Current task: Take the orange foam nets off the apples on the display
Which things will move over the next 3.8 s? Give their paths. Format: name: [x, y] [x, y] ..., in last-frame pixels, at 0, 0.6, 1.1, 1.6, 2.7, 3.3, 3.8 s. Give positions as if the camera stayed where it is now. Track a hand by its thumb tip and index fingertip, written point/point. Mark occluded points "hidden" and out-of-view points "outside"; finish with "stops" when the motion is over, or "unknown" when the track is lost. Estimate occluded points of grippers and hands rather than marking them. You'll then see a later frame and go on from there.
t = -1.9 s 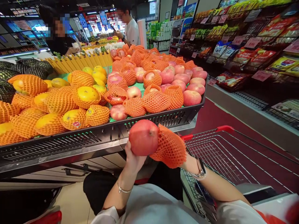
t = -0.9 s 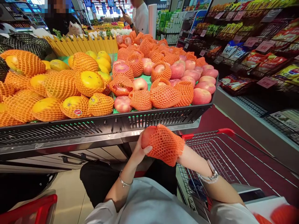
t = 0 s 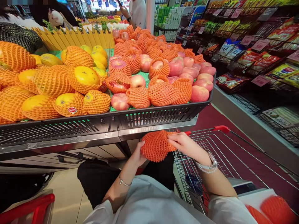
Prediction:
large red apple: [152, 147] [144, 140] [149, 145] [150, 146] [153, 147] [148, 142] [153, 142]
orange foam net: [157, 146] [151, 138] [158, 144] [158, 146] [155, 147] [149, 142] [155, 142]
left hand: [145, 139]/[152, 140] [135, 133]/[148, 132] [140, 135]/[154, 136] [140, 135]/[154, 138] [147, 145]/[151, 142] [138, 140]/[144, 140] [146, 138]/[147, 131]
right hand: [166, 141]/[173, 148] [163, 150]/[167, 153] [172, 142]/[173, 151] [162, 154]/[157, 146] unknown

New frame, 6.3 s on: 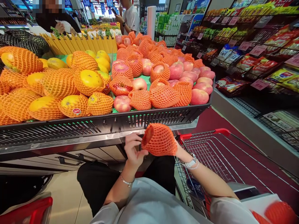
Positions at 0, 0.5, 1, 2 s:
large red apple: hidden [153, 139] [146, 139] [134, 54]
orange foam net: [160, 139] [158, 140] [148, 139] [135, 55]
left hand: [148, 151]/[139, 142] [156, 159]/[140, 126] [134, 146]/[143, 138] [146, 76]/[117, 34]

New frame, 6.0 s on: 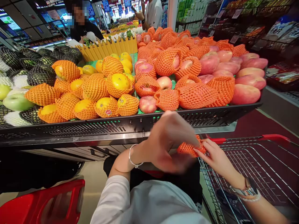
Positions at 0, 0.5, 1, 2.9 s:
orange foam net: [191, 147] [192, 146] [193, 145] [134, 147]

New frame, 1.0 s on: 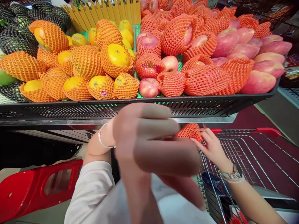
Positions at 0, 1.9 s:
orange foam net: [190, 133] [131, 132]
left hand: [213, 155]/[175, 146] [135, 126]/[137, 118]
right hand: [193, 138]/[195, 137] [167, 66]/[160, 63]

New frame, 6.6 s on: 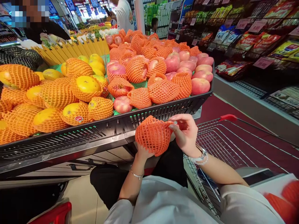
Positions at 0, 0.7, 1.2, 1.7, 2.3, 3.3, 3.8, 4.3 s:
pale pink apple: [153, 135] [171, 119] [166, 138] [160, 137] [161, 135] [144, 76] stops
orange foam net: [153, 136] [172, 118] [161, 138] [160, 136] [161, 135] [141, 76] stops
left hand: [141, 131]/[154, 129] [148, 135]/[153, 131] [145, 131]/[155, 128] [144, 133]/[148, 129] [145, 138]/[149, 136] [127, 133]/[128, 130] [129, 138]/[134, 137] [147, 149]/[150, 134]
right hand: [168, 124]/[173, 121] [180, 124]/[179, 108] [169, 154]/[174, 122] [158, 147]/[159, 124] [165, 152]/[162, 121] unknown

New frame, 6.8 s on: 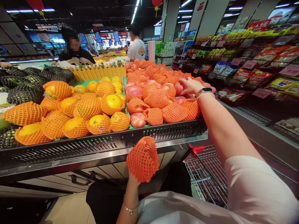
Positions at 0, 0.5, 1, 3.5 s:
orange foam net: [143, 159] [154, 156] [167, 153] [163, 151]
deep pink apple: [180, 88] [209, 108] [183, 139] [161, 151]
right hand: [181, 94]/[182, 81] [206, 120]/[208, 99] [179, 153]/[182, 128] [180, 149]/[180, 149]

